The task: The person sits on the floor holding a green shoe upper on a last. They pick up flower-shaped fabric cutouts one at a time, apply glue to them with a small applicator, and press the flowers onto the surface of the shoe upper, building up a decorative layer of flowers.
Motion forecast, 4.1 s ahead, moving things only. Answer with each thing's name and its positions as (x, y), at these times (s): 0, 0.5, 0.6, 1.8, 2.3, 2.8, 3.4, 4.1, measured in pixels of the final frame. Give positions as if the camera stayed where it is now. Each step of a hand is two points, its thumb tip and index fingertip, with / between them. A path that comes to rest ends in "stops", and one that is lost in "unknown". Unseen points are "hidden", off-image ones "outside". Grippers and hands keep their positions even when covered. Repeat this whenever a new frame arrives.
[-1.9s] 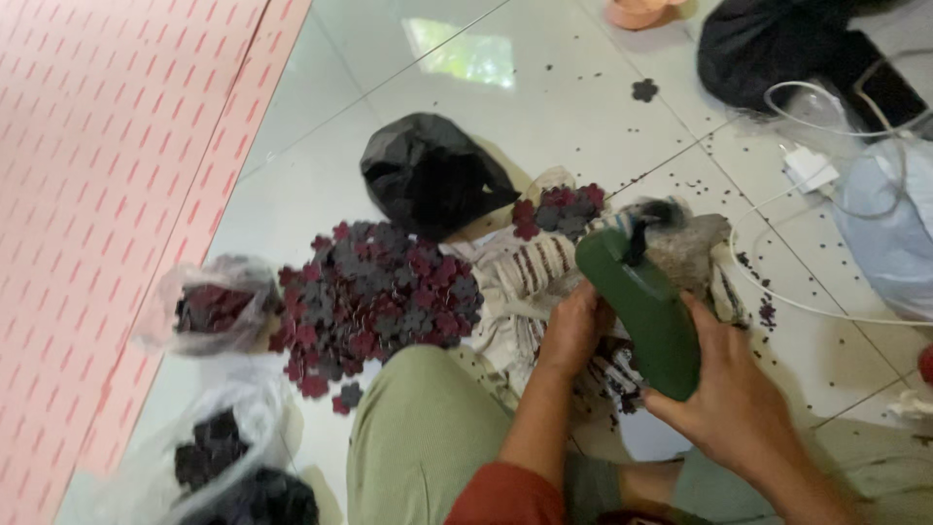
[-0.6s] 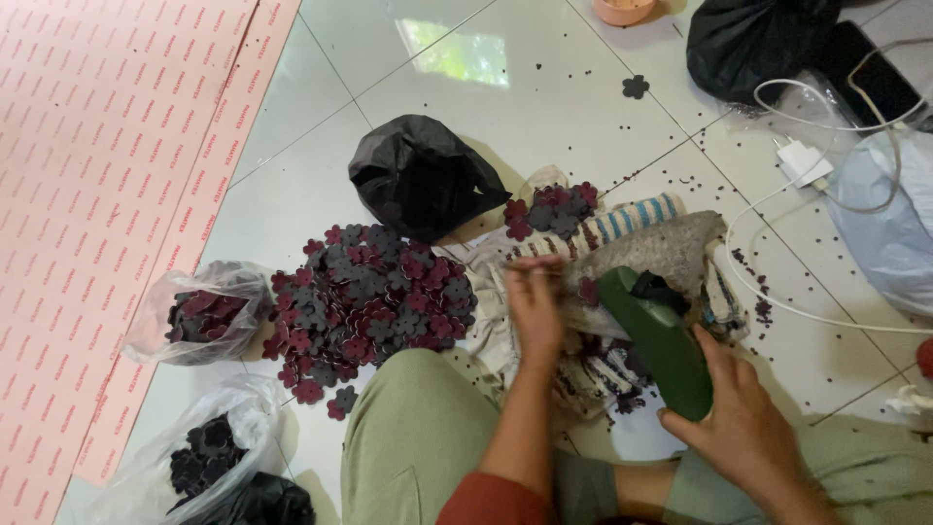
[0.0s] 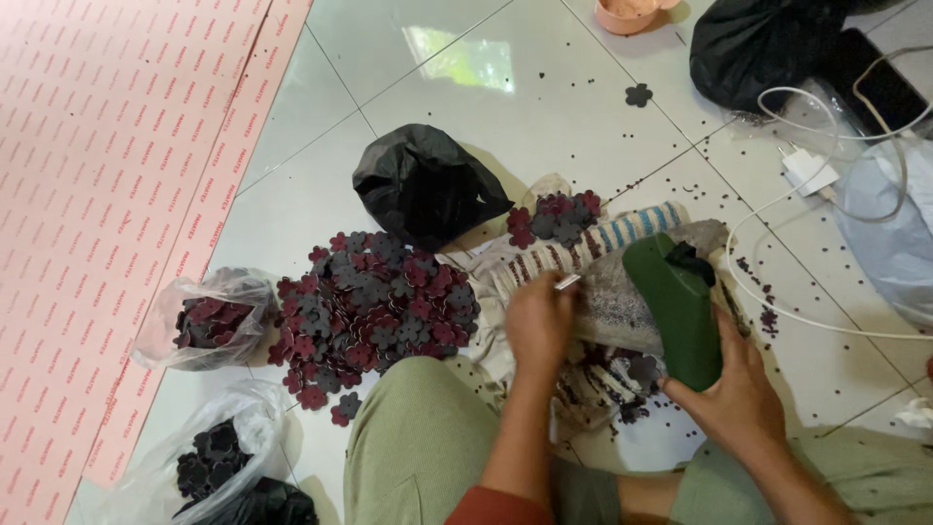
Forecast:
green shoe last: (675, 308) (669, 310) (668, 311) (660, 307) (659, 310) (660, 308) (633, 318) (660, 312)
thin metal punch tool: (567, 281) (507, 239) (502, 238) (555, 271) (563, 274) (578, 284) hidden hidden
left hand: (562, 290)/(558, 277) (519, 244)/(505, 239) (513, 244)/(499, 241) (568, 277)/(574, 268) (570, 281)/(578, 267) (587, 289)/(588, 289) (598, 305)/(603, 289) (608, 298)/(606, 293)
right hand: (666, 385)/(722, 305) (661, 385)/(719, 306) (660, 385)/(719, 307) (650, 386)/(708, 305) (649, 390)/(707, 306) (651, 387)/(711, 304) (642, 402)/(683, 327) (652, 385)/(707, 305)

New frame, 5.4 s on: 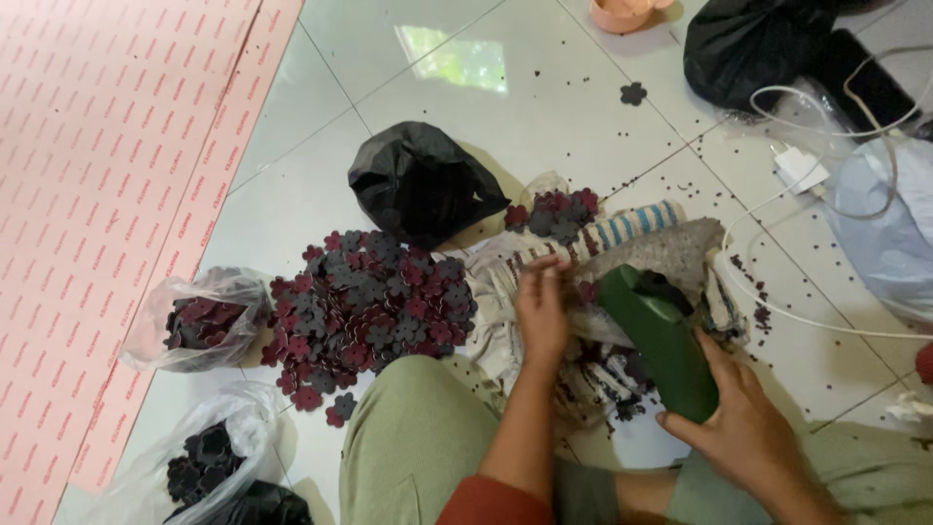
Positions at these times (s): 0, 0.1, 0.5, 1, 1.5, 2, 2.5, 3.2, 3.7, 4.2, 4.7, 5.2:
green shoe last: (659, 338) (669, 333) (671, 306) (665, 306) (663, 308) (661, 304) (652, 295) stops
thin metal punch tool: (539, 265) (549, 274) (587, 282) (424, 261) (554, 228) (521, 228) (556, 278) (561, 300) (537, 289) (510, 270) (525, 285) (524, 285)
maroon flower cutout: (588, 292) (588, 292) (591, 296) (449, 273) hidden hidden hidden hidden hidden hidden hidden hidden
left hand: (551, 268)/(558, 259) (549, 271)/(558, 260) (595, 292)/(584, 284) (438, 272)/(433, 287) (576, 239)/(544, 241) (540, 237)/(526, 238) (569, 297)/(553, 286) (563, 310)/(546, 310) (559, 304)/(540, 298) (522, 271)/(530, 258) (541, 283)/(547, 286) (542, 286)/(545, 275)
right hand: (660, 416)/(706, 330) (664, 411)/(719, 328) (660, 381)/(725, 306) (653, 381)/(717, 305) (653, 383)/(713, 305) (650, 381)/(709, 300) (642, 371)/(703, 293) (636, 371)/(698, 292) (635, 369)/(696, 288) (639, 373)/(698, 291) stops

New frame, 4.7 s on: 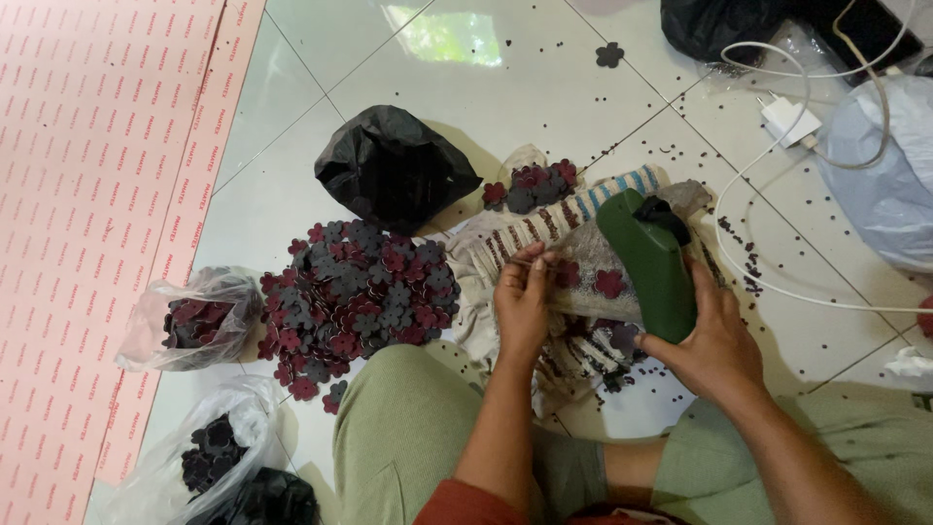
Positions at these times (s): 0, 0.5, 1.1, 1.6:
green shoe last: (649, 262) (648, 264) (646, 263) (842, 358)
thin metal punch tool: (520, 262) (520, 263) (560, 265) (581, 257)
left hand: (537, 260)/(543, 262) (538, 262)/(541, 251) (567, 268)/(570, 255) (587, 256)/(592, 242)
right hand: (641, 346)/(700, 257) (641, 347)/(700, 259) (638, 344)/(700, 250) (676, 400)/(738, 306)

